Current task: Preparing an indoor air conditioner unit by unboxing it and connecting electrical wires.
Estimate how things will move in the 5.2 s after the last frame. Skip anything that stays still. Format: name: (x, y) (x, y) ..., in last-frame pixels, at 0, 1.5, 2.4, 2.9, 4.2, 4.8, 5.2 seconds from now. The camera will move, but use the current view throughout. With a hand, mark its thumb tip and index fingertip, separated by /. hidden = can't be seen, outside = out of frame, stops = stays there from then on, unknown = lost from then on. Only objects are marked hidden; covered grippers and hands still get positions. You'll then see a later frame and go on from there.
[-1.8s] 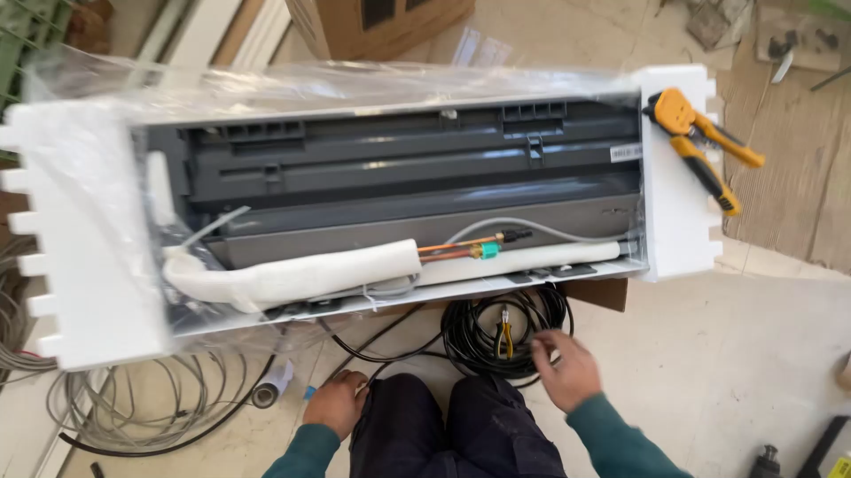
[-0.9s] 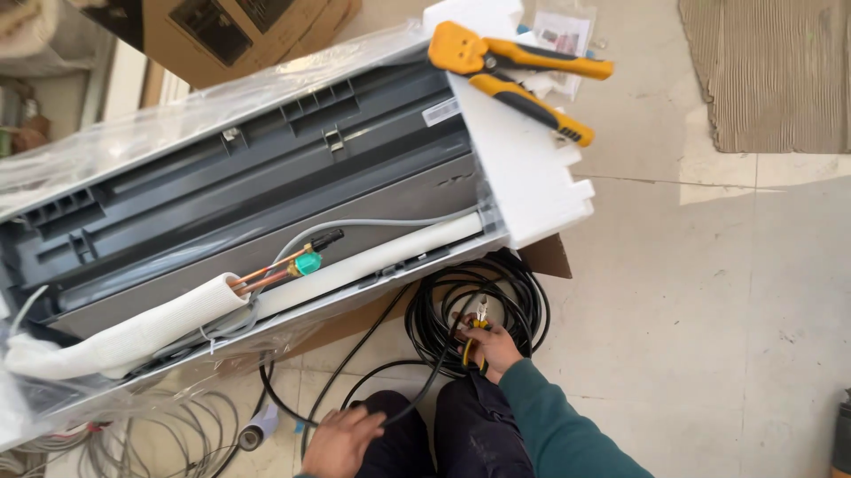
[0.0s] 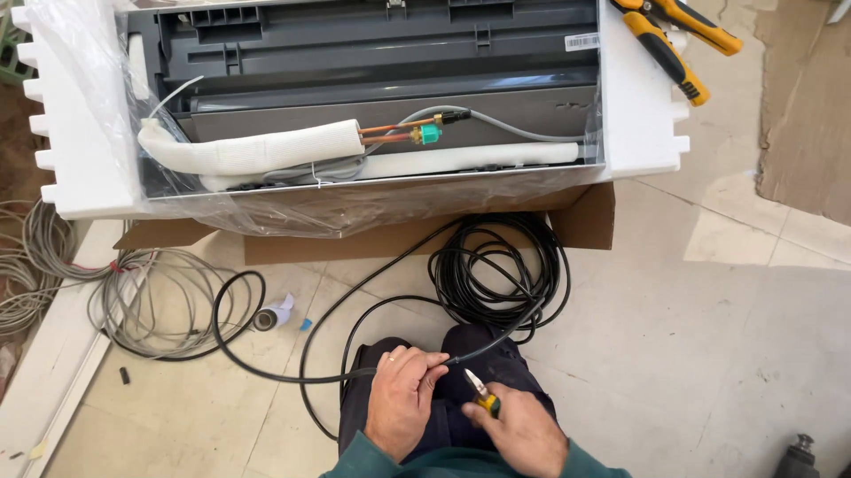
yellow and green cutting pliers: (484, 394) (452, 340) (457, 385) (454, 382) (509, 382) (521, 374) (489, 375)
length of black electrical cable: (293, 380) (266, 402) (249, 393) (263, 426) (252, 440) (256, 412) (240, 436)
left hand: (448, 370)/(446, 358) (438, 322)/(428, 316) (430, 368)/(427, 356) (431, 366)/(431, 362) (433, 403)/(423, 385) (451, 429)/(418, 426) (446, 410)/(428, 395)
right hand: (464, 407)/(483, 409) (431, 358)/(439, 354) (435, 410)/(446, 404) (437, 392)/(447, 385) (483, 384)/(500, 373) (491, 395)/(509, 373) (521, 364)/(499, 339)

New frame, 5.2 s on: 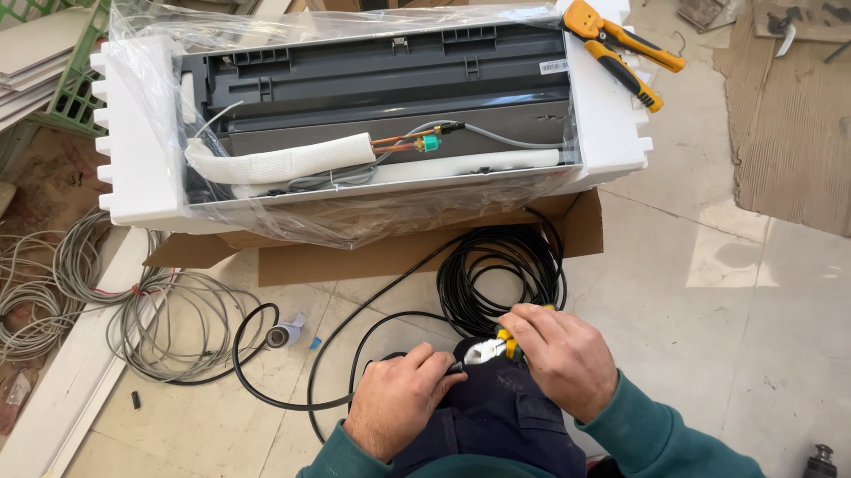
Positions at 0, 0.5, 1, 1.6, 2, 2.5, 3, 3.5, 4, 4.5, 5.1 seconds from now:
yellow and green cutting pliers: (500, 347) (489, 332) (477, 329) (485, 353) (486, 406) (463, 414) (488, 446) (492, 454) (496, 392) (516, 359) (494, 376)
length of black electrical cable: (286, 405) (293, 402) (299, 396) (291, 398) (311, 354) (334, 362) (337, 342) (340, 362) (323, 337) (302, 349) (315, 348)
left hand: (464, 379)/(447, 367) (461, 361)/(453, 347) (462, 359)/(442, 353) (457, 369)/(439, 356) (468, 434)/(426, 379) (436, 388)/(447, 376) (464, 459)/(448, 407) (466, 447)/(451, 417) (467, 438)/(453, 399) (465, 388)/(439, 381) (469, 392)/(449, 378)
right hand: (527, 335)/(506, 311) (524, 329)/(501, 286) (503, 324)/(485, 284) (490, 363)/(491, 340) (493, 456)/(501, 431) (466, 472)/(476, 452) (494, 464)/(485, 442) outside/(508, 470) (510, 395)/(483, 358) (547, 360)/(518, 305) (518, 374)/(506, 337)

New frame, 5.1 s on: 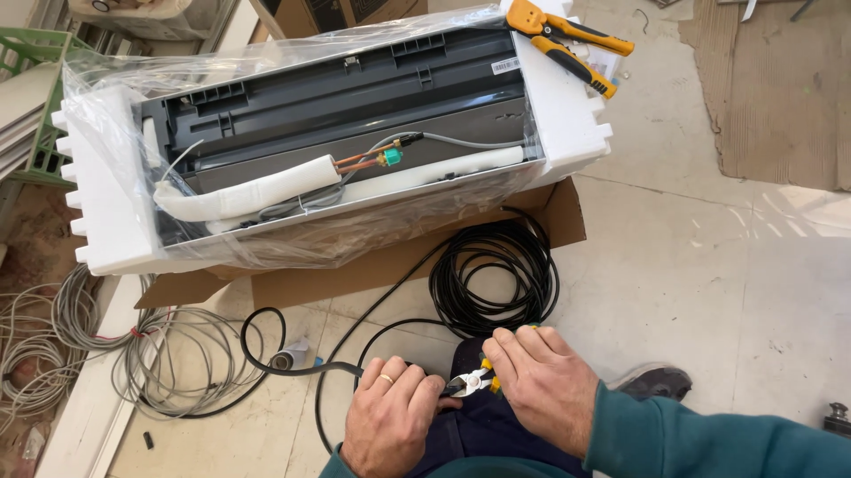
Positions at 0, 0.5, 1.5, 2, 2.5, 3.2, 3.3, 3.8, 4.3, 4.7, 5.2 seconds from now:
yellow and green cutting pliers: (484, 377) (478, 384) (458, 429) (452, 449) (470, 364) (470, 391) (469, 397) (474, 397) (477, 392) (469, 402) (473, 395)
length of black electrical cable: (299, 372) (306, 368) (319, 368) (319, 364) (322, 319) (335, 336) (333, 340) (325, 342) (319, 370) (327, 346) (327, 362)
left hand: (458, 397)/(437, 386) (449, 393)/(425, 378) (405, 428)/(438, 362) (441, 376)/(470, 408) (437, 358)/(428, 323) (426, 367)/(433, 365) (431, 386)/(428, 370) (431, 405)/(412, 399) (441, 401)/(430, 405) (441, 405)/(426, 400) (452, 414)/(429, 386)
right hand: (508, 373)/(493, 337) (468, 399)/(473, 376) (455, 461)/(451, 445) (430, 417)/(425, 427) (461, 416)/(475, 393) (466, 438)/(478, 412) (467, 441)/(478, 414) (480, 433)/(490, 407) (489, 418)/(478, 399) (469, 424)/(468, 397) (470, 413)/(490, 395)

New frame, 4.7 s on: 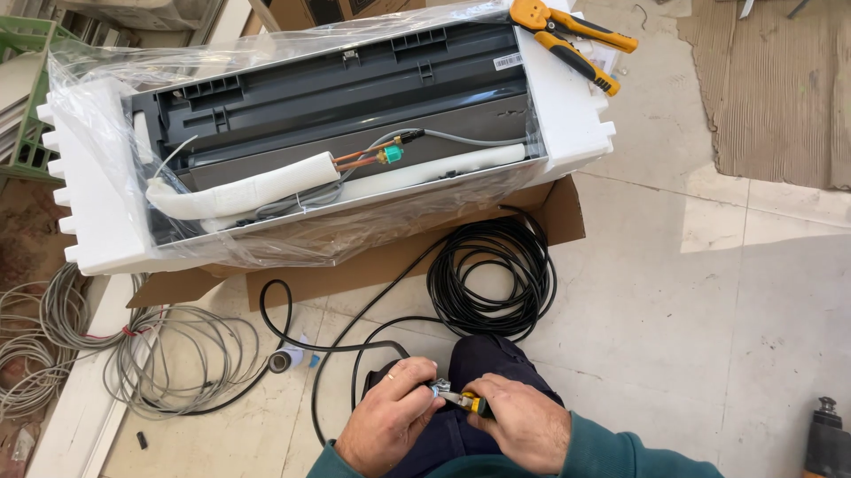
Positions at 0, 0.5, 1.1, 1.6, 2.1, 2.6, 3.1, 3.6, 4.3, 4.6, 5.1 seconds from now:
yellow and green cutting pliers: (469, 402) (474, 395) (490, 412) (516, 419) (501, 424) (552, 368) (486, 397) (484, 403) (502, 451) (508, 461) (470, 407)
length of black electrical cable: (326, 349) (326, 366) (343, 384) (343, 389) (351, 383) (381, 308) (339, 390) (324, 371) (356, 393) (354, 402) (352, 330)
left hand: (442, 406)/(427, 401) (453, 415)/(429, 387) (448, 429)/(429, 435) (459, 460)/(425, 469) (456, 446)/(425, 457) (448, 440)/(425, 440) (455, 381)/(443, 379) (460, 401)/(441, 402) (451, 463)/(434, 470) outside/(438, 475) (465, 417)/(490, 388)
right hand: (470, 424)/(468, 396) (471, 413)/(490, 395) (509, 419)/(510, 399) (522, 429)/(527, 412) (501, 441)/(518, 420) (536, 381)/(549, 363) (472, 423)/(484, 402) (482, 418)/(489, 389) (499, 470)/(517, 448) outside/(527, 465) (470, 381)/(450, 404)

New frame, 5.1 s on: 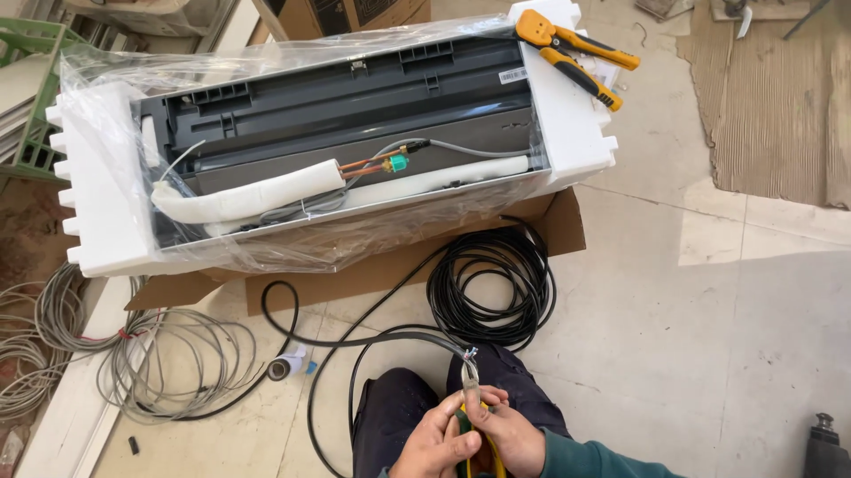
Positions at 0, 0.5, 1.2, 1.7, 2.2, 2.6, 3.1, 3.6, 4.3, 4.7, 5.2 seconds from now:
yellow and green cutting pliers: (473, 422) (437, 403) (435, 422) (433, 436) (454, 440) outside outside (436, 436) (473, 423) (438, 385) (457, 308)
length of black electrical cable: (352, 343) (337, 335) (356, 357) (354, 345) (352, 367) (359, 403) (368, 395) (360, 344) (290, 371) (236, 327) (208, 356)
left hand: (470, 433)/(493, 402) (452, 400)/(450, 393) unknown
right hand: (473, 395)/(452, 418) (463, 419)/(490, 395) (471, 414)/(496, 443) (448, 411)/(437, 387) (476, 383)/(463, 415) (488, 427)/(496, 467) (493, 457)/outside (450, 416)/(453, 395) (475, 450)/(466, 445) (439, 409)/(428, 389) (428, 312)/(436, 300)

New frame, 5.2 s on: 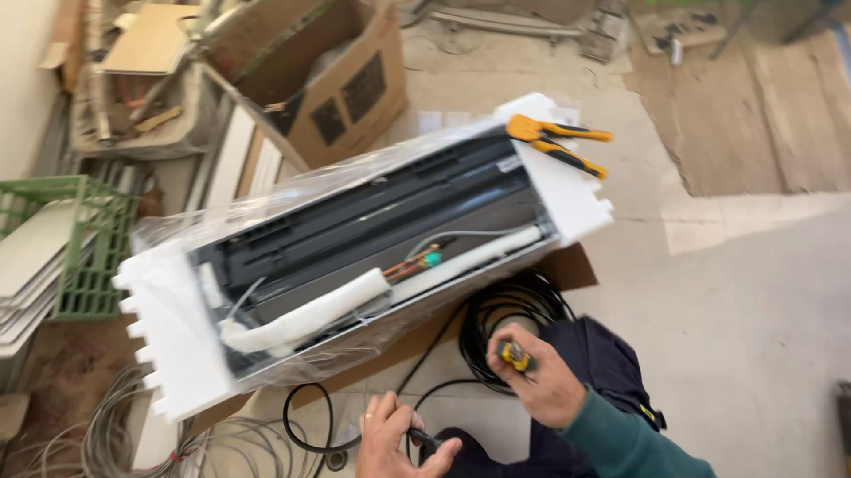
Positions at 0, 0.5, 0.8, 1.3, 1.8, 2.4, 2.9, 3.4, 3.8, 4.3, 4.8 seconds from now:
yellow and green cutting pliers: (515, 355) (593, 352) (620, 351) outside hidden hidden hidden hidden hidden hidden hidden
length of black electrical cable: (319, 449) (430, 434) (481, 458) outside hidden hidden hidden hidden hidden hidden hidden
left hand: (452, 445)/(412, 434) (571, 403)/(526, 398) (625, 406)/(568, 404) (831, 416)/outside unknown
right hand: (491, 364)/(495, 352) (560, 381)/(556, 381) (599, 393)/(593, 392) outside unknown

